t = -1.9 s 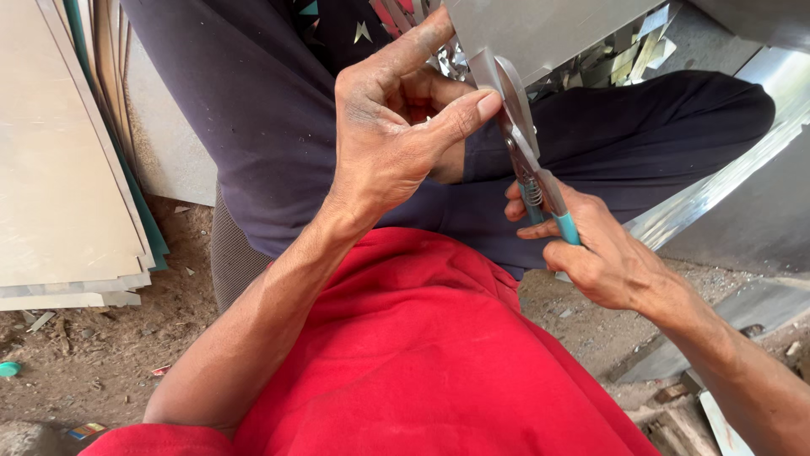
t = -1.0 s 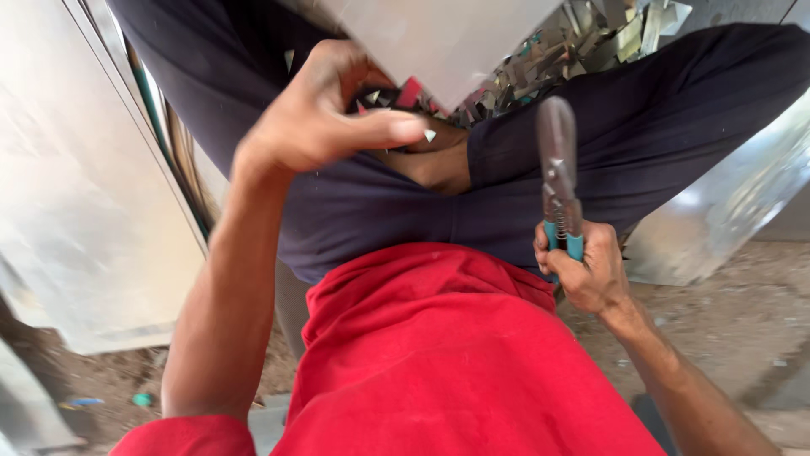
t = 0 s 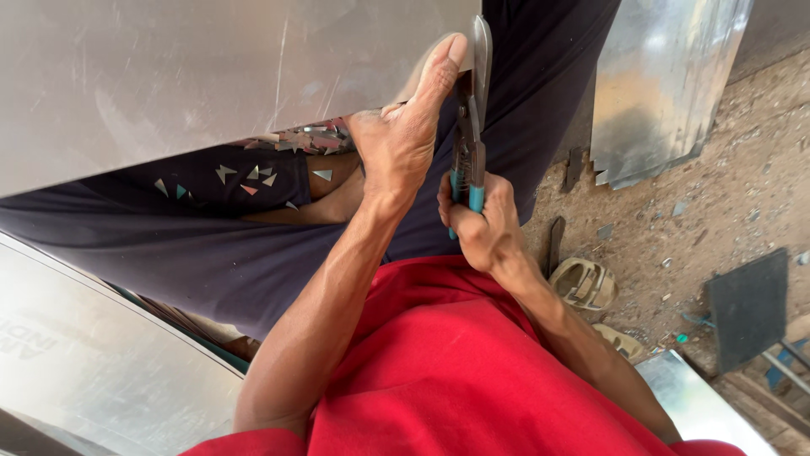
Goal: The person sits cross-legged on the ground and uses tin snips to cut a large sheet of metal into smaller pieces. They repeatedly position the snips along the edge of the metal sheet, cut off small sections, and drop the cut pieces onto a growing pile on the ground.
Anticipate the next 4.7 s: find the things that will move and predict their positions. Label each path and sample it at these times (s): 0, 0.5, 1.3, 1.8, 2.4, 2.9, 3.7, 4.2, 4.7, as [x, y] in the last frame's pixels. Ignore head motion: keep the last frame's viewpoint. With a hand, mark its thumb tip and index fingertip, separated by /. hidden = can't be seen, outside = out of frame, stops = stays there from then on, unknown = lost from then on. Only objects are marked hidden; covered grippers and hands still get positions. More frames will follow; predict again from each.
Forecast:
tin snips with teal handles: [471, 133] [485, 170] [316, 219] [354, 176] [327, 149] [289, 141] [501, 158] [415, 169] [423, 170]
large grey metal sheet: [221, 70] [259, 67] [84, 385] [76, 372] stops
large teal-edged metal sheet: hidden hidden outside outside outside [127, 51] [358, 4] [377, 40] [367, 66]
left hand: [449, 68]/[444, 42] [353, 105]/[351, 84] [46, 354]/[60, 337] unknown
right hand: [460, 211]/[450, 207] [493, 232]/[483, 226] [371, 259]/[360, 261] [405, 231]/[388, 221] [401, 193]/[359, 180] [340, 149]/[334, 145] [525, 218]/[512, 215] [446, 244]/[425, 221] [452, 232]/[438, 223]

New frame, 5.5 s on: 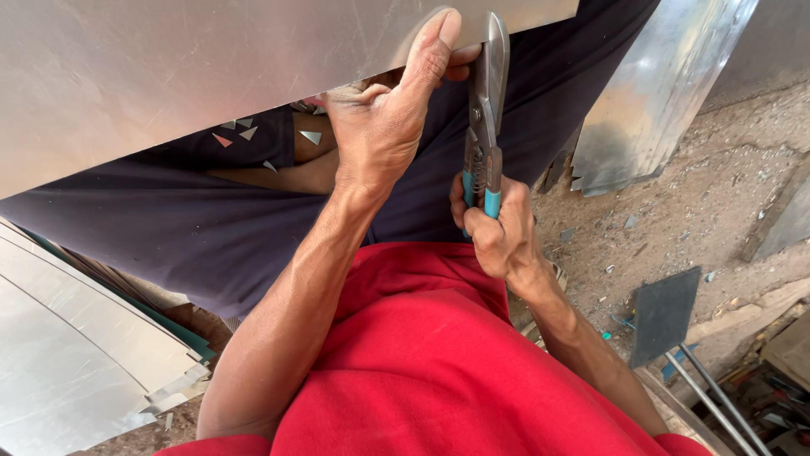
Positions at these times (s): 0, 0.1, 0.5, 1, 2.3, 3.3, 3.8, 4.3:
tin snips with teal handles: [485, 133] [484, 126] [461, 175] [346, 161] [374, 138] [511, 136] [520, 129] [498, 137]
large teal-edged metal sheet: [215, 63] [209, 58] outside outside outside outside [243, 1] [228, 0]
left hand: [450, 40]/[447, 7] [445, 35]/[445, 5] [186, 116]/[174, 106] [203, 142]/[206, 130] [268, 146]/[265, 141] [469, 55]/[458, 40] [492, 87]/[496, 64] [459, 76]/[463, 44]
right hand: [476, 214]/[457, 203] [472, 215]/[453, 204] [488, 246]/[457, 212] [403, 249]/[353, 200] [426, 200]/[422, 194] [474, 223]/[452, 172] [486, 223]/[467, 182] [482, 230]/[454, 200]

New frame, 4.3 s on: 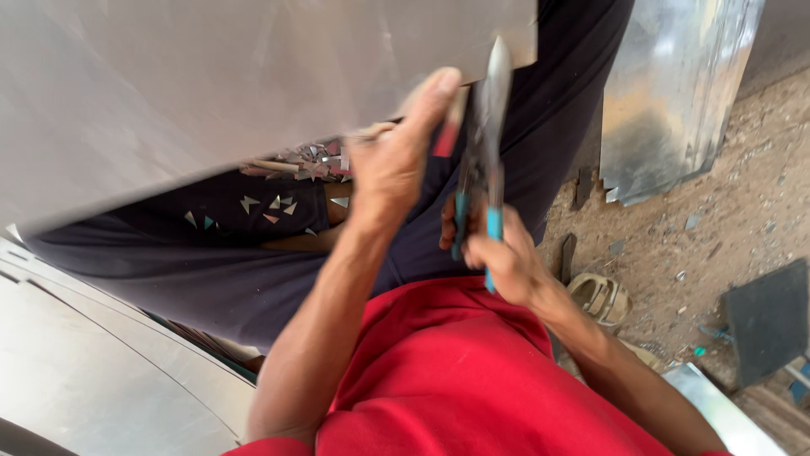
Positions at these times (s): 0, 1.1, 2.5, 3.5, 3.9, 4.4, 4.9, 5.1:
tin snips with teal handles: [485, 158] [481, 173] [422, 191] [442, 187] [420, 178] [306, 166] [352, 165] [426, 174]
large teal-edged metal sheet: [240, 82] [267, 97] [243, 74] outside outside [178, 22] [233, 50] [202, 101]
left hand: [434, 111]/[436, 83] [442, 117]/[440, 114] [257, 185]/[246, 143] [292, 58]/[306, 32] outside/[5, 132] [152, 160]/[140, 130] [138, 89]/[196, 133] [276, 106]/[305, 122]
right hand: [480, 248]/[453, 222] [480, 258]/[470, 241] [470, 274]/[435, 227] [468, 245]/[464, 246] [449, 240]/[430, 228] [356, 242]/[333, 223] [406, 226]/[391, 220] [433, 250]/[410, 216]

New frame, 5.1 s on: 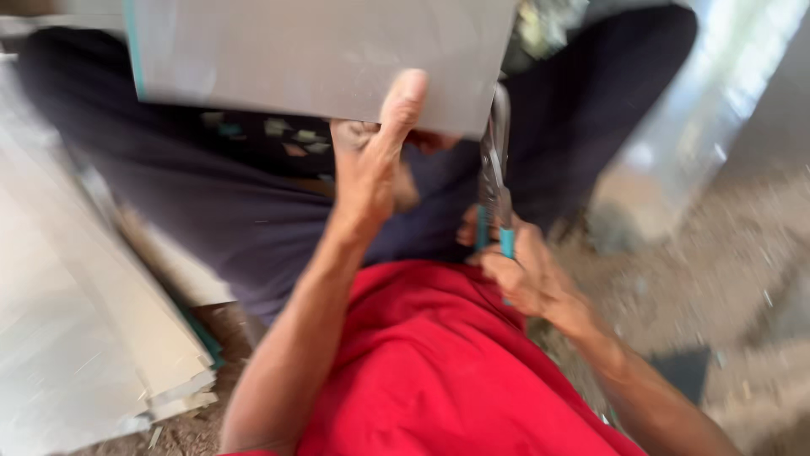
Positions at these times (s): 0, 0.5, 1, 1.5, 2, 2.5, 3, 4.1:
tin snips with teal handles: [495, 184] [490, 166] [490, 156] [531, 187] [523, 166] [521, 167] [420, 182] [494, 218]
large teal-edged metal sheet: [323, 57] [384, 59] [381, 63] [356, 60] [547, 63] [465, 68] [132, 233] hidden
left hand: [402, 84]/[416, 106] [460, 100]/[458, 87] [438, 83]/[428, 83] [446, 130]/[436, 101] [533, 92]/[523, 67] [528, 83]/[510, 101] [304, 163]/[233, 109] [254, 107]/[261, 101]
right hand: [490, 259]/[465, 220] [481, 256]/[459, 205] [525, 216]/[526, 206] [521, 250]/[505, 246] [497, 251]/[479, 218] [495, 242]/[476, 227] [480, 245]/[434, 215] [517, 271]/[508, 264]

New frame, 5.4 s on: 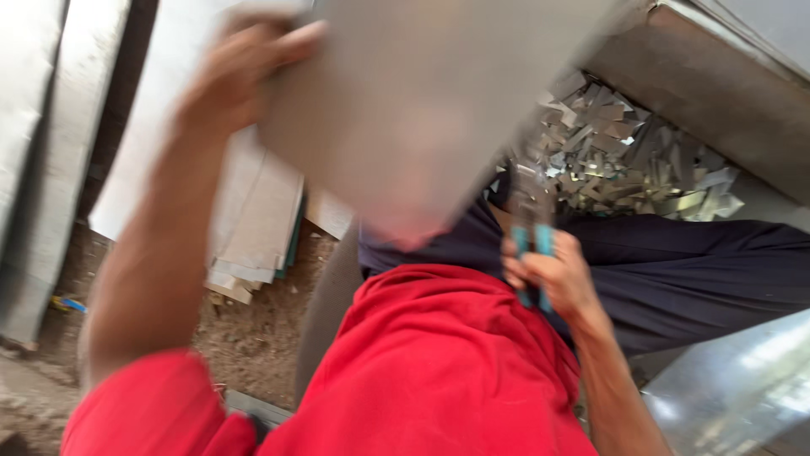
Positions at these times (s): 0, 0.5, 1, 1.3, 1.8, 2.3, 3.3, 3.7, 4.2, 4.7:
tin snips with teal handles: [530, 222] [411, 206] [556, 221] [588, 247] [563, 215] [568, 225] [614, 285] [626, 287] [588, 289] [606, 262]
large teal-edged metal sheet: [424, 95] [235, 130] stops
large teal-edged metal sheet: [772, 25] [772, 25] [772, 25] [744, 46] [613, 111] [577, 133] [518, 144] [533, 154] [597, 133] [581, 99]
left hand: [316, 41]/[312, 63] [190, 52]/[165, 16] outside outside [553, 115]/[561, 80] [531, 72]/[515, 109] [635, 231]/[634, 221] [623, 247]/[627, 240] [619, 170]/[592, 142] [577, 119]/[557, 102]
right hand: [525, 264]/[512, 257] [433, 265]/[428, 264] [542, 285]/[532, 267] [554, 292]/[544, 277] [549, 286]/[536, 255] [575, 297]/[559, 284] [570, 322]/[558, 307] [572, 314]/[560, 300] [577, 336]/[567, 329] [586, 312]/[571, 303]

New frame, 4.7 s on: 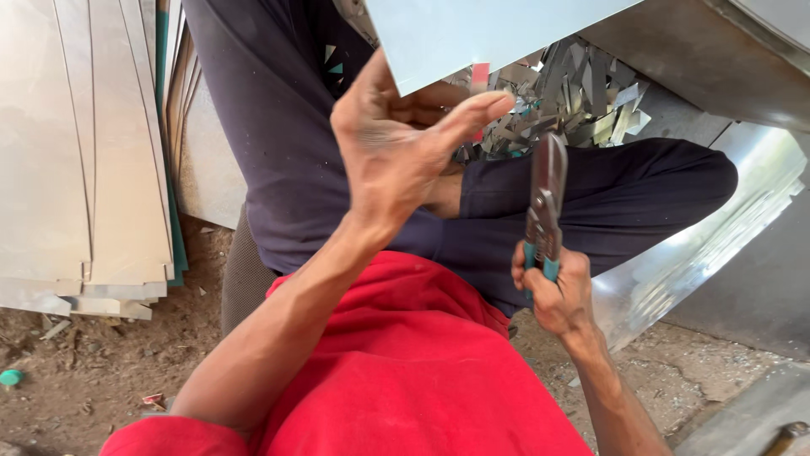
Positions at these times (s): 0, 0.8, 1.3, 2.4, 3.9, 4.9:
tin snips with teal handles: [545, 213] [470, 163] [472, 151] [503, 214] [527, 235] [561, 237]
large teal-edged metal sheet: [487, 32] [493, 13] [497, 26] [519, 61] outside [516, 79]
left hand: [480, 88]/[452, 64] [374, 89]/[330, 12] [380, 83]/[345, 11] [495, 129]/[491, 69] [476, 50]/[469, 25] [599, 180]/[595, 172]
right hand: [534, 270]/[517, 264] [501, 248]/[460, 202] [497, 221]/[479, 209] [507, 274]/[492, 260] [509, 290]/[496, 277] [530, 298]/[518, 273]

